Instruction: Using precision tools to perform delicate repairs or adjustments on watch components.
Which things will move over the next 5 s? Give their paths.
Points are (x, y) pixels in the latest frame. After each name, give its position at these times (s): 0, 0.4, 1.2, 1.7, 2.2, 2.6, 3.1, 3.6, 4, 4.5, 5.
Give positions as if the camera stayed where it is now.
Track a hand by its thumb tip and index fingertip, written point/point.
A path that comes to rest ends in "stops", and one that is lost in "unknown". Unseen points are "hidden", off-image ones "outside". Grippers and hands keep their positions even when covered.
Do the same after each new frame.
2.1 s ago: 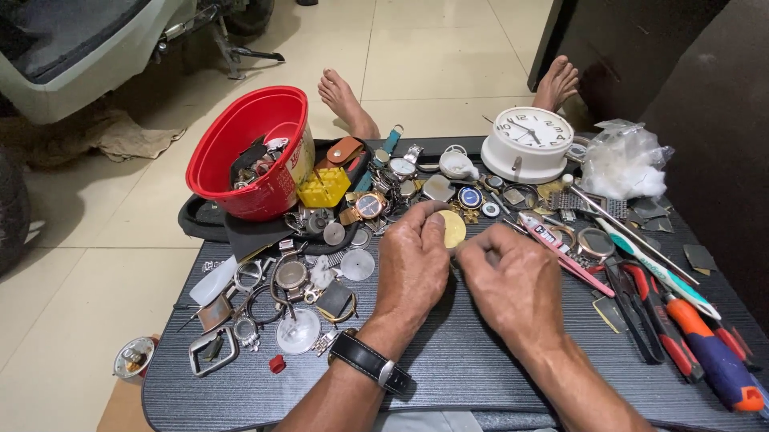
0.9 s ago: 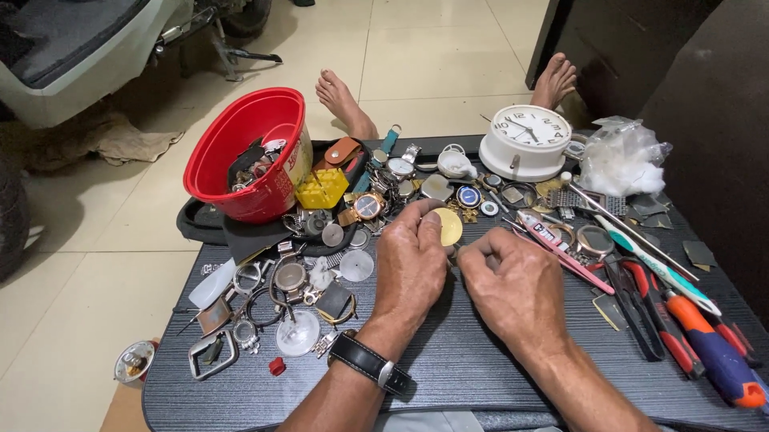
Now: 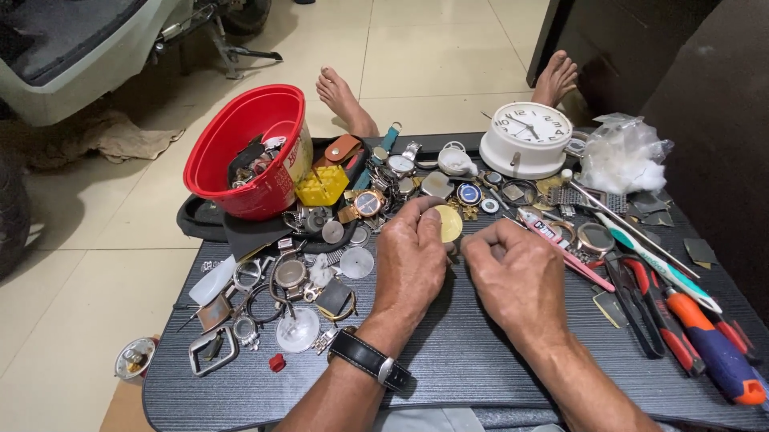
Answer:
left hand: (431, 215)/(445, 201) (429, 215)/(444, 202) (431, 215)/(447, 204) (441, 221)/(456, 206) (443, 219)/(450, 200) (438, 219)/(441, 204) (457, 229)/(452, 199) (435, 216)/(445, 205) (435, 217)/(451, 208) (437, 216)/(454, 208) (442, 219)/(459, 211)

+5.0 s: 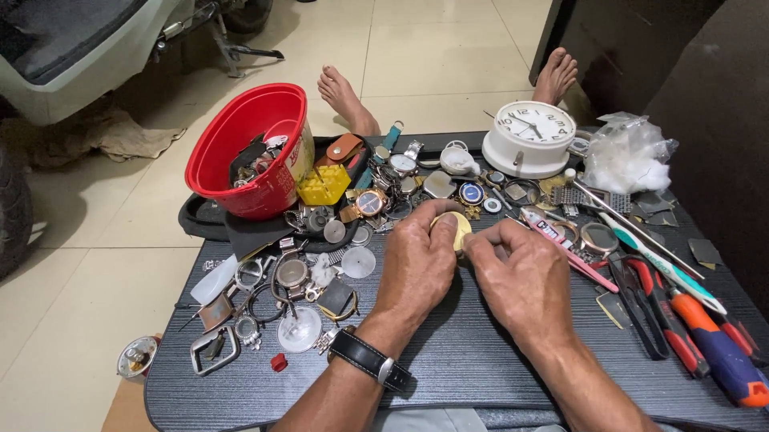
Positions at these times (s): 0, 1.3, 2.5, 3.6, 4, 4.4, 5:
left hand: (444, 221)/(462, 212) (443, 221)/(461, 211) (439, 216)/(447, 208) (440, 217)/(453, 210) (441, 220)/(455, 213) (440, 217)/(457, 210) (441, 218)/(453, 206)

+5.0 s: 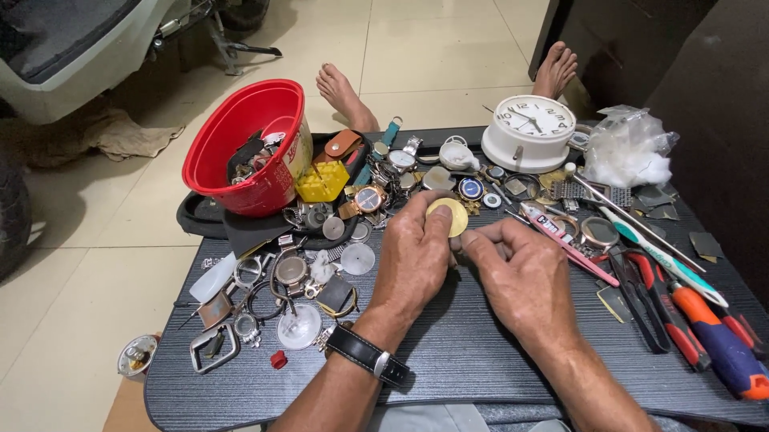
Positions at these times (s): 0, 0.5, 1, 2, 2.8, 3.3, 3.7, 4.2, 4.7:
left hand: (439, 210)/(451, 199) (436, 207)/(453, 197) (441, 211)/(455, 201) (440, 210)/(443, 196) (447, 220)/(451, 202) (443, 225)/(452, 198) (441, 226)/(454, 201) (444, 216)/(461, 200) (444, 217)/(460, 204)
right hand: (470, 243)/(467, 245) (473, 242)/(467, 249) (472, 250)/(470, 262) (469, 248)/(462, 251) (479, 226)/(477, 226) (495, 224)/(499, 219) (482, 232)/(482, 230) (473, 237)/(481, 239) (471, 236)/(476, 238)

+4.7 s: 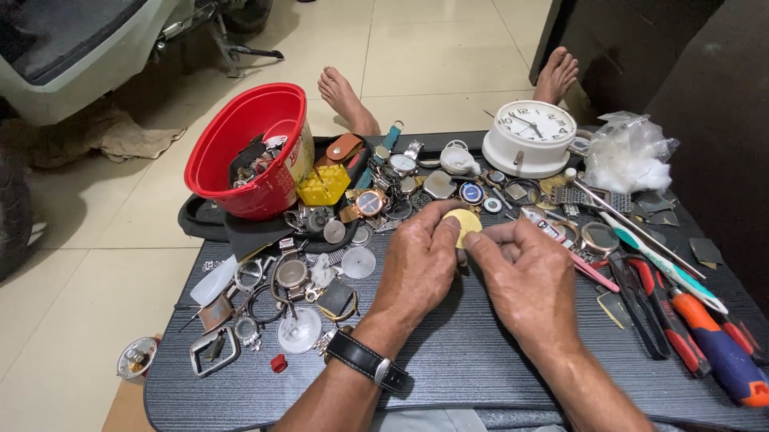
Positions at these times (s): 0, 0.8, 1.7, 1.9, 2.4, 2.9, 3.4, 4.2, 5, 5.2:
right hand: (474, 240)/(478, 241) (473, 247)/(478, 246) (466, 247)/(472, 243) (478, 250)/(477, 243) (474, 252)/(474, 256) (477, 252)/(478, 254) (476, 253)/(475, 255) (480, 248)/(479, 249) (481, 244)/(478, 244) (483, 243)/(481, 243)

